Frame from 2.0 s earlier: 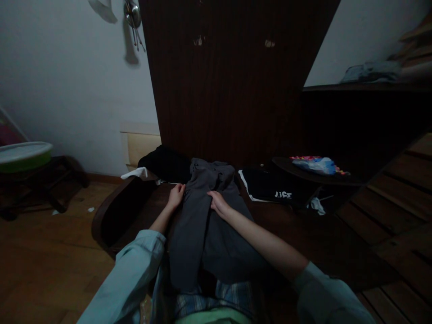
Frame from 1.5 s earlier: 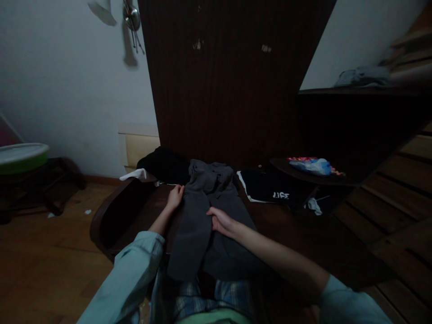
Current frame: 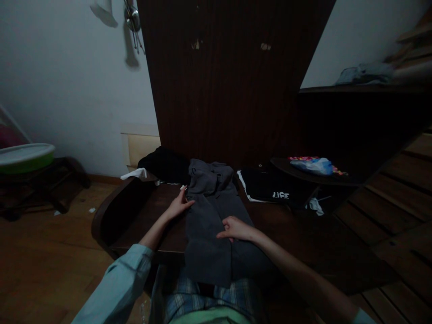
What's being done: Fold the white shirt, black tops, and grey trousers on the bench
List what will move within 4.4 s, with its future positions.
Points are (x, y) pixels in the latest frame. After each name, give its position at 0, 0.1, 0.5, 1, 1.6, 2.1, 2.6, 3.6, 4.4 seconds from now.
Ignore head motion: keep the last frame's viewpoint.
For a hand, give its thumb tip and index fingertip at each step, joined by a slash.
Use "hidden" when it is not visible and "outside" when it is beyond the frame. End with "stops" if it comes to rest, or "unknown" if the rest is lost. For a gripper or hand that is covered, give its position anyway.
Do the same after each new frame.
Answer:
grey trousers: (214, 216) (214, 217) (210, 200) (213, 209) stops
right hand: (216, 239)/(226, 235) (214, 237)/(225, 233) (207, 208)/(217, 208) (211, 230)/(223, 230) (230, 239)/(235, 240) (218, 230)/(221, 241) (217, 230)/(219, 241) (206, 212)/(201, 208) (211, 215)/(209, 206)

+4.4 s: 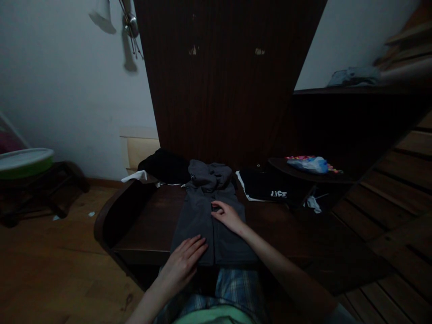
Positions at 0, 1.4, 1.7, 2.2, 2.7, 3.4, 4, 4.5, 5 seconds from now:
left hand: (187, 264)/(208, 246) (207, 263)/(219, 237) (207, 259)/(221, 237) (202, 259)/(220, 240) (183, 263)/(195, 234) (176, 258)/(188, 235) (181, 220)/(183, 219) (178, 216)/(178, 219) (216, 244)/(213, 244)
right hand: (212, 215)/(209, 206) (259, 268)/(247, 260) (254, 266)/(244, 259) (237, 236)/(235, 242) (208, 210)/(210, 212) (209, 210)/(209, 210) (210, 210)/(209, 210) (209, 209)/(208, 209) (215, 209)/(216, 208)

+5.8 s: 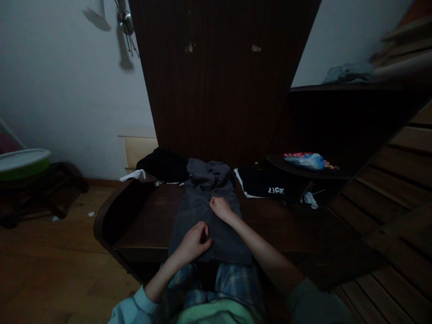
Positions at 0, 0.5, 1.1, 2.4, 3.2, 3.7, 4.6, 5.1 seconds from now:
grey trousers: (210, 209) (210, 209) (212, 213) (212, 213) (212, 213) (212, 215) (216, 227) (215, 223)
left hand: (210, 239)/(211, 238) (206, 258)/(223, 243) (205, 276)/(226, 254) (204, 277)/(227, 256) (210, 238)/(207, 221) (209, 230)/(210, 228) (222, 243)/(226, 229) unknown
right hand: (211, 203)/(210, 206) (238, 227)/(233, 222) (201, 189)/(203, 194) (212, 186)/(210, 186) (207, 215)/(207, 201) (211, 245)/(211, 220) (229, 294)/(227, 281) (202, 179)/(202, 170)

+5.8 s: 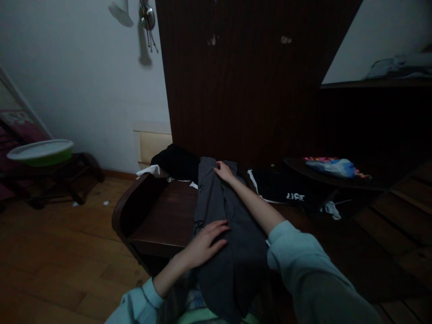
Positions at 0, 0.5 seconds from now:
left hand: (223, 242)/(228, 230) (196, 237)/(194, 241)
right hand: (217, 168)/(216, 164) (228, 188)/(226, 183)

